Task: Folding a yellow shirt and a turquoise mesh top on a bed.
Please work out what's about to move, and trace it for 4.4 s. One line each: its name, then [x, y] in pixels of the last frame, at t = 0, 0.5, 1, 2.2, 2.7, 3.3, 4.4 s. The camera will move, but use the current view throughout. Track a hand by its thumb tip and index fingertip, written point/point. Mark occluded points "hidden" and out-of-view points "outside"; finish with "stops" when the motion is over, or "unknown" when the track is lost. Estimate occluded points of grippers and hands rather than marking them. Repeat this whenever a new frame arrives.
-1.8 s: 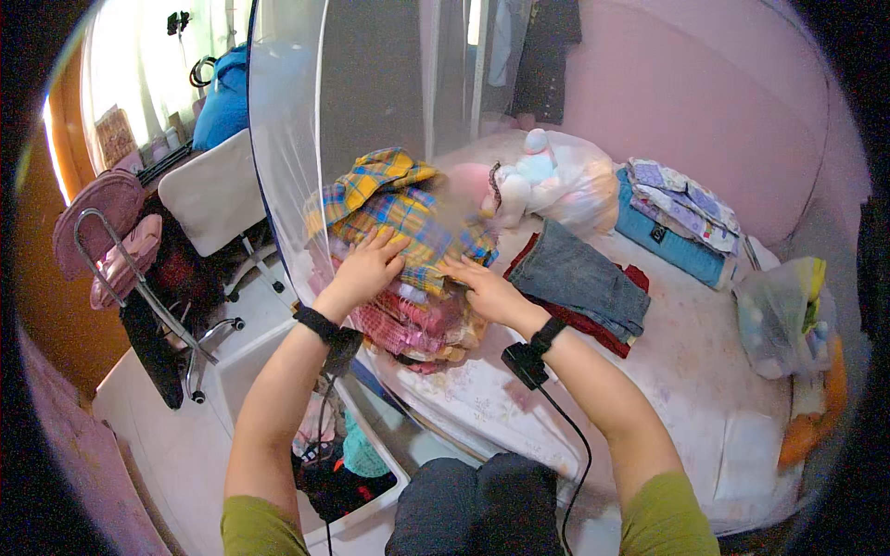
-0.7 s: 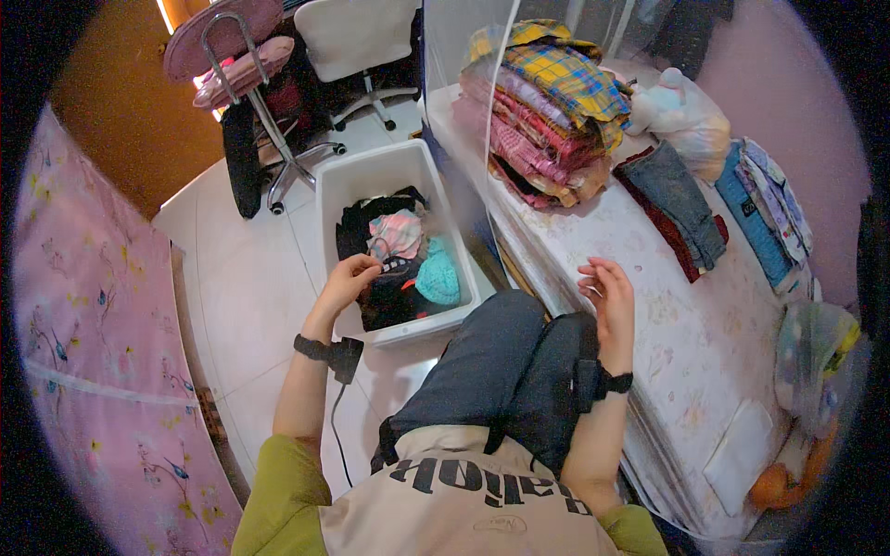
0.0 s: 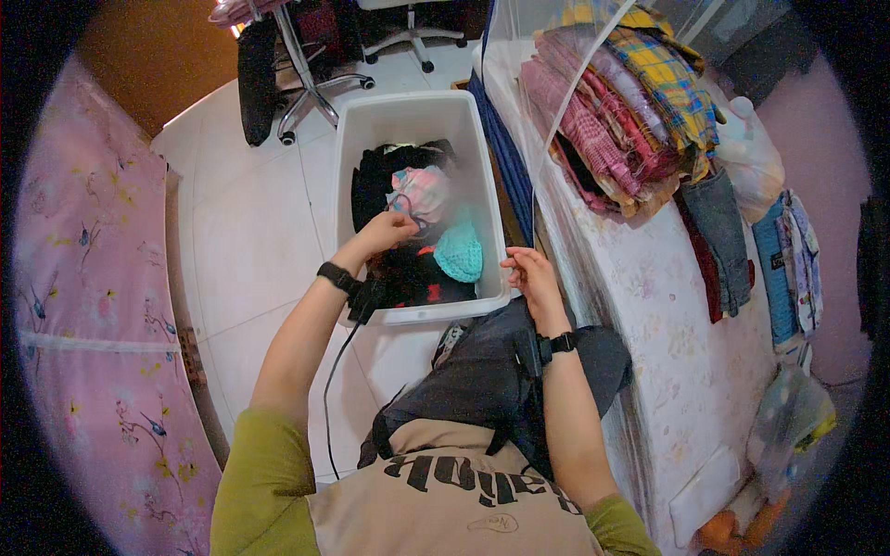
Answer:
turquoise mesh top: [459, 253] [459, 253] [450, 229] [451, 268] [664, 230] [721, 420] [670, 362]
left hand: [414, 225]/[410, 227] [452, 262]/[456, 235] [427, 231]/[421, 227] [381, 276]/[381, 261] [449, 289]/[455, 219] [595, 238]/[608, 232] [606, 304]/[622, 298]
right hand: [519, 251]/[509, 247] [515, 259]/[505, 258] [517, 257]/[507, 254] [474, 286]/[479, 262] unknown

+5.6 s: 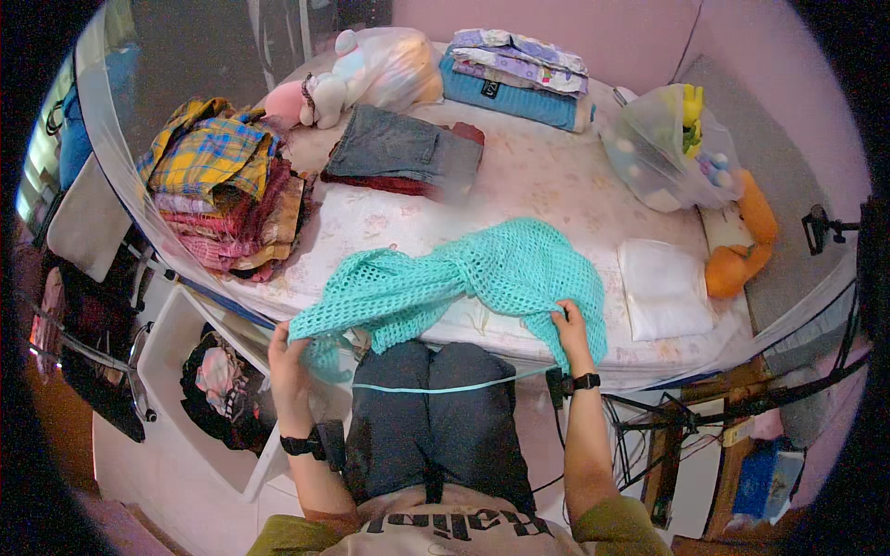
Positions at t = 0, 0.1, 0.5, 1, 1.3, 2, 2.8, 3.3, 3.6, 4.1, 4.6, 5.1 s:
turquoise mesh top: [456, 282] [451, 283] [459, 298] [444, 313] [430, 314] [419, 144] [425, 200] [450, 349] [449, 349] [451, 348] [444, 191] [467, 230]
left hand: [305, 336]/[299, 320] [296, 334]/[288, 318] [263, 340]/[255, 328] [270, 346]/[262, 334] [264, 350]/[253, 336] [159, 181]/[154, 154] [203, 209]/[203, 188] [263, 353]/[273, 345] [299, 345]/[317, 334] [364, 315]/[352, 306] [165, 100]/[188, 93] [184, 134]/[193, 137]
right hand: [550, 311]/[554, 303] [557, 310]/[559, 305] [663, 261]/[661, 255] [541, 297]/[543, 287] [458, 335]/[456, 313] [638, 31]/[625, 19] [645, 118]/[639, 110] [564, 405]/[564, 405] [550, 361]/[548, 361] [569, 268]/[571, 276] [713, 188]/[701, 190] [711, 157]/[693, 151]

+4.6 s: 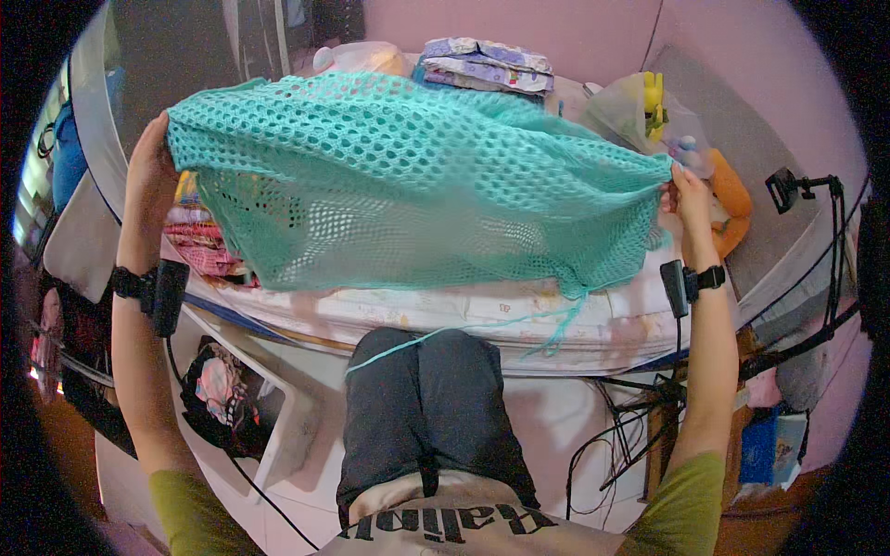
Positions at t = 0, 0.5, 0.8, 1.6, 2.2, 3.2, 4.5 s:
turquoise mesh top: [417, 181] [440, 213] [449, 241] [325, 189] [369, 184] [416, 301] [424, 334]
left hand: [168, 113]/[188, 107] [184, 145]/[192, 148] [379, 203]/[375, 150] [238, 54]/[265, 47] [164, 100]/[180, 91] [362, 259]/[364, 240] [316, 298]/[317, 284]
right hand: [674, 162]/[664, 167] [664, 131]/[648, 129] [464, 124]/[454, 137] [420, 318]/[407, 282] [608, 108]/[600, 100] [530, 169]/[504, 184] [573, 338]/[579, 326]

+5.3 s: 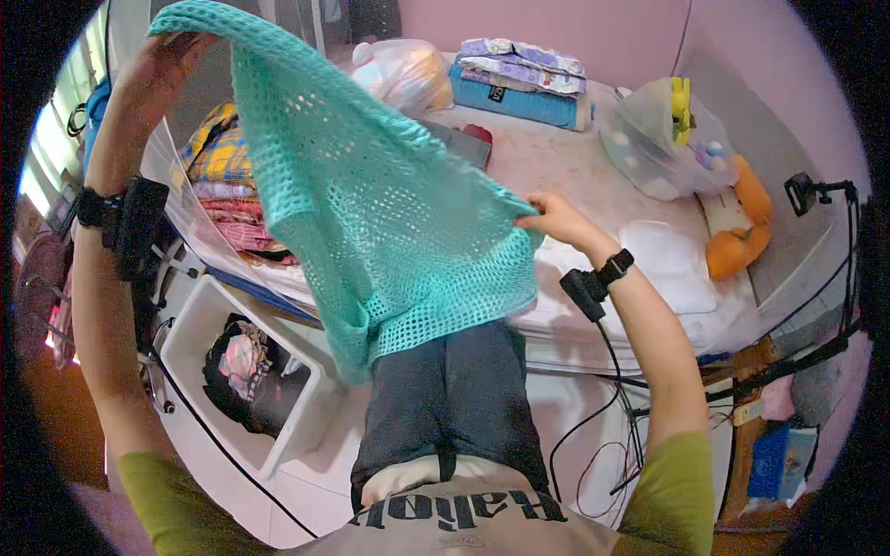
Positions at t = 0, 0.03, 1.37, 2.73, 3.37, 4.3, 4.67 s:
turquoise mesh top: [382, 215] [376, 215] [476, 250] [417, 236] [455, 225] [468, 264] [464, 267]
left hand: [195, 56]/[218, 34] [197, 57]/[220, 35] [404, 154]/[409, 139] [301, 150]/[302, 141] [347, 134]/[348, 126] [360, 266]/[369, 272] [349, 261]/[338, 248]
right hand: [517, 220]/[519, 214] [513, 221]/[513, 216] [651, 178]/[642, 179] [547, 160]/[546, 156] [626, 150]/[591, 131] [610, 143]/[597, 133] [597, 145]/[593, 154]

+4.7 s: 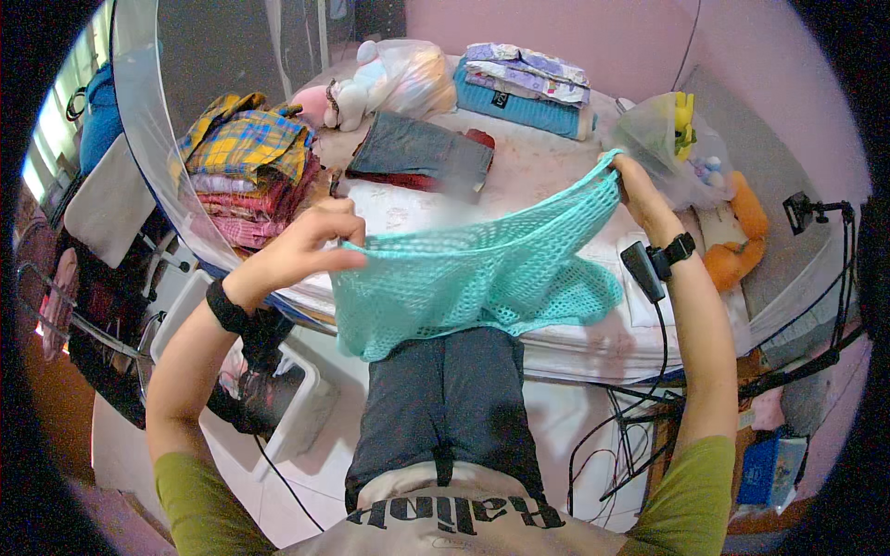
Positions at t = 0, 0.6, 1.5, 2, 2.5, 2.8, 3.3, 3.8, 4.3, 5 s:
turquoise mesh top: [473, 275] [451, 274] [462, 99] [506, 86] [578, 165] [487, 223] [462, 239] [463, 277] [457, 324] [467, 320]
left hand: [358, 266]/[345, 252] [317, 191]/[327, 179] outside unknown
right hand: [606, 158]/[601, 166] [588, 206]/[592, 200] outside unknown

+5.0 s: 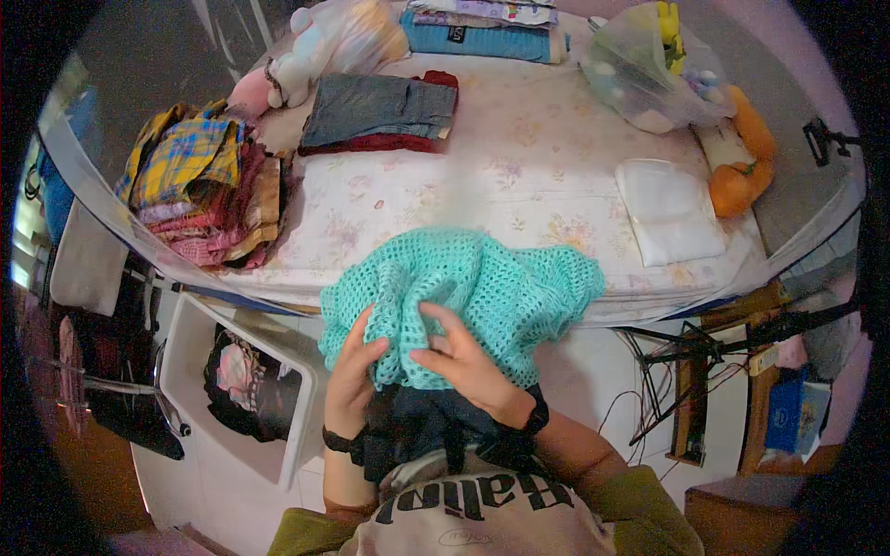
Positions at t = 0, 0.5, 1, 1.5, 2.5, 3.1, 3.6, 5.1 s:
turquoise mesh top: [452, 299] [448, 301] [442, 311] [429, 192] [473, 143] outside [446, 32] [438, 334]
left hand: [384, 343]/[375, 301] [372, 330]/[360, 306] [377, 331]/[368, 301] [381, 266]/[356, 196] [297, 171]/[293, 180] unknown
right hand: [415, 352]/[416, 307] [402, 375]/[377, 332] [396, 325]/[380, 273] outside unknown

